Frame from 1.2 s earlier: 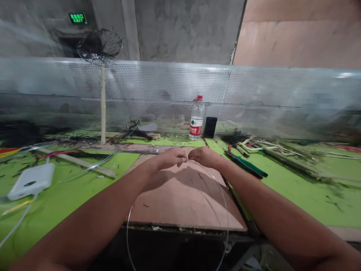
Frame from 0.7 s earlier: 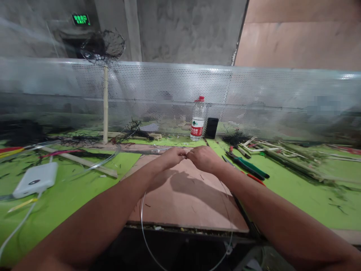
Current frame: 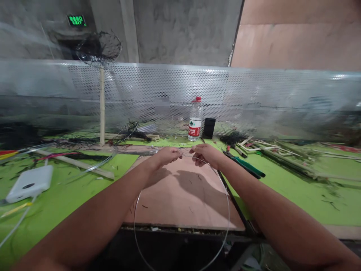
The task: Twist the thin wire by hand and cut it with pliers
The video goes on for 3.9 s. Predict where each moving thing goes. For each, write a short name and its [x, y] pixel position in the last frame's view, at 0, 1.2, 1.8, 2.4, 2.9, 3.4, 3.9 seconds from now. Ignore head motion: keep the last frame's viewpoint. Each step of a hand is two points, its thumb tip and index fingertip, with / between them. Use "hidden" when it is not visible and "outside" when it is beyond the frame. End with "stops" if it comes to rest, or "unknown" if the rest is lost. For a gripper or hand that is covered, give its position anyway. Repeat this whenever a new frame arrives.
silver wire hoop: [182, 214] [173, 218] [180, 218] [168, 225] [173, 221] [182, 216] [179, 216]
left hand: [184, 154]/[180, 159] [185, 154]/[183, 157] [183, 155]/[182, 158] [180, 164]/[178, 167] [180, 162]/[181, 165] [179, 159]/[177, 161] [180, 158]/[180, 160]
right hand: [192, 148]/[192, 153] [188, 159]/[185, 160] [186, 161]/[187, 162] [189, 158]/[189, 161] [190, 159]/[191, 162] [186, 159]/[189, 163] [189, 149]/[189, 156]

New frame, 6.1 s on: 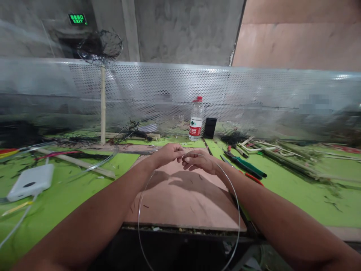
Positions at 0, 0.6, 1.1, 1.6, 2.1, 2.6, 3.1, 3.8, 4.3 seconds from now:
silver wire hoop: [189, 220] [174, 229] [177, 226] [186, 215] [187, 219] stops
left hand: [186, 153]/[184, 156] [182, 163]/[179, 166] [180, 165]/[182, 168] [184, 155]/[182, 159] [182, 155]/[180, 160] [184, 159]/[178, 162] [183, 158]/[180, 158] [181, 142]/[182, 150] [183, 148]/[183, 150]
right hand: [187, 160]/[184, 161] [190, 161]/[188, 163] [189, 163]/[189, 165] [190, 157]/[192, 161] stops

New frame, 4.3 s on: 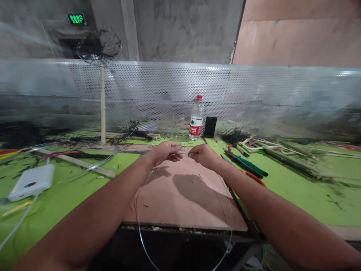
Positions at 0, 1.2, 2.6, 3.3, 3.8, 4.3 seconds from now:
left hand: [183, 147]/[183, 149] [182, 157]/[185, 145] [182, 157]/[183, 152] [184, 151]/[182, 157] [185, 157]/[180, 161] [185, 154]/[181, 156]

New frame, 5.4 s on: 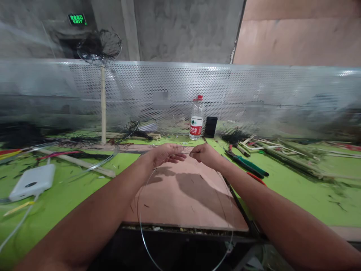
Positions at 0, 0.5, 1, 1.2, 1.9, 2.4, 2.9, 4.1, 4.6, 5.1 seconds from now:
silver wire hoop: [186, 218] [187, 218] [186, 220] [187, 223] [187, 227] [185, 220] [185, 218] [180, 218] [181, 220] [175, 229]
left hand: [183, 148]/[185, 149] [183, 156]/[185, 148] [182, 149]/[184, 151] [181, 153]/[183, 150] [184, 158]/[185, 154] [182, 151]/[185, 147] [181, 157]/[186, 146] [183, 158]/[181, 160] [182, 158]/[177, 162] [185, 162]/[183, 165]
right hand: [191, 155]/[192, 159] [191, 156]/[192, 159] [190, 157]/[190, 160] [190, 159]/[190, 162] [188, 160]/[188, 163] [191, 157]/[190, 160] [191, 157]/[191, 160] [190, 159]/[184, 154] [191, 160]/[183, 158] [189, 158]/[189, 162]

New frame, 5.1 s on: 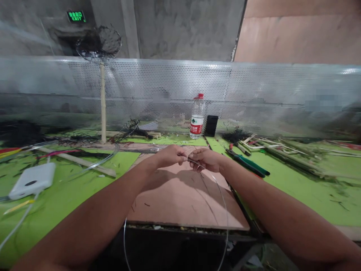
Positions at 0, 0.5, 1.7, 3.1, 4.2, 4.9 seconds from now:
silver wire hoop: [176, 228] [173, 230] [178, 225] [182, 223] [182, 227] [179, 216]
left hand: [186, 161]/[184, 164] [183, 163]/[181, 167] [182, 162]/[178, 165] [185, 153]/[180, 158] [182, 159]/[177, 163] [184, 156]/[187, 155]

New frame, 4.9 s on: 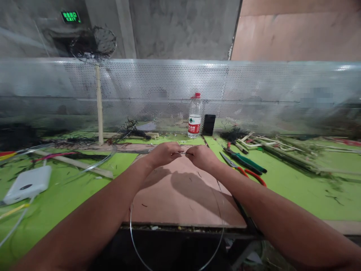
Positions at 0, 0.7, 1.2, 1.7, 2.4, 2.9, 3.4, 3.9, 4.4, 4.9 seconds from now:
silver wire hoop: [177, 215] [178, 223] [177, 214] [177, 214] [177, 221] [178, 215] [171, 213] [169, 206] [171, 203] [181, 192]
green-handled pliers: [244, 160] [244, 160] [244, 160] [244, 160] [244, 160] [244, 160] [244, 160] [244, 160] [239, 155] [240, 149]
left hand: [181, 156]/[185, 154] [180, 162]/[181, 162] [180, 157]/[179, 155] [183, 156]/[177, 155] [182, 158]/[176, 160] [181, 154]/[177, 158] [179, 156]/[172, 159] [176, 152]/[177, 154] [175, 143]/[174, 148] [182, 129]/[178, 136]
right hand: [188, 155]/[188, 157] [186, 159]/[186, 161] [189, 155]/[188, 158] [189, 154]/[188, 157] [186, 157]/[187, 160] [189, 156]/[189, 158] [186, 156]/[189, 162] [205, 138]/[205, 135] [238, 160]/[245, 162] [244, 161]/[249, 163]

